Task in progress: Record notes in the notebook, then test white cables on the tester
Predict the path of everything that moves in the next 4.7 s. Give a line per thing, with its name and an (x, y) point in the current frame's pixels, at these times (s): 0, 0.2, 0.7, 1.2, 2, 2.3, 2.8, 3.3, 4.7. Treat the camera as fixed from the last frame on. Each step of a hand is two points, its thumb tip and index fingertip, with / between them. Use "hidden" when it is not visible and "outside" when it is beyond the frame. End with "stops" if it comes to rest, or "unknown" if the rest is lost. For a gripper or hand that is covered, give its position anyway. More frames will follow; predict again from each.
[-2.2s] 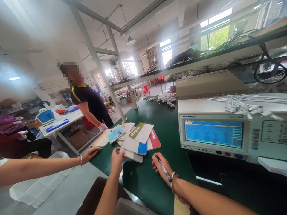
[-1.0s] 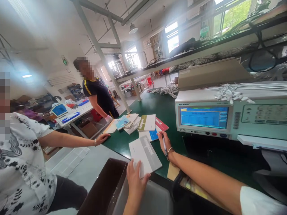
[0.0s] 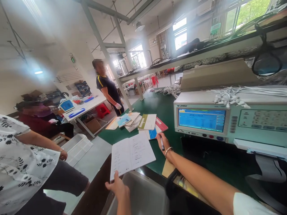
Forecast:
grey and white notebook: (135, 153) (132, 154) (131, 154) (131, 153) (139, 159) stops
black pen: (162, 143) (162, 143) (162, 143) (162, 142) (152, 130) (145, 135) (146, 138) stops
right hand: (157, 134)/(157, 135) (157, 134)/(157, 136) (157, 134)/(156, 135) (157, 134)/(156, 135) (142, 137)/(143, 136) (138, 145)/(140, 144) (139, 146)/(141, 147) stops

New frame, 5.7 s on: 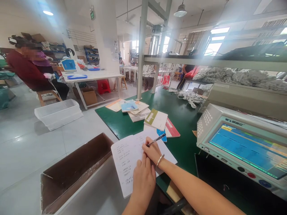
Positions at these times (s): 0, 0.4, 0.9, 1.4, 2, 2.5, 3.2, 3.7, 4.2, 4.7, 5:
black pen: (156, 140) (162, 140) stops

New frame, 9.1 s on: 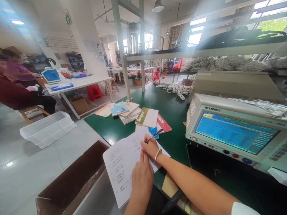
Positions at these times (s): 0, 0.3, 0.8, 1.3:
black pen: (154, 136) (153, 136) (153, 136) (153, 143)
left hand: (145, 164)/(145, 151) (145, 163)/(145, 151) (145, 163)/(145, 150) (136, 191)/(143, 194)
right hand: (144, 142)/(146, 144) (144, 143)/(146, 144) (144, 142)/(146, 143) (151, 135)/(152, 137)

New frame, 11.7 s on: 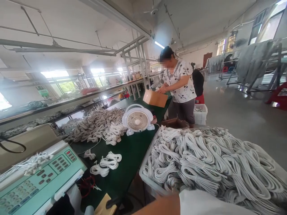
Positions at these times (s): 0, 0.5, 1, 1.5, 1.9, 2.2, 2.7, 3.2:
right hand: (130, 182)/(125, 184) outside outside outside outside outside outside outside

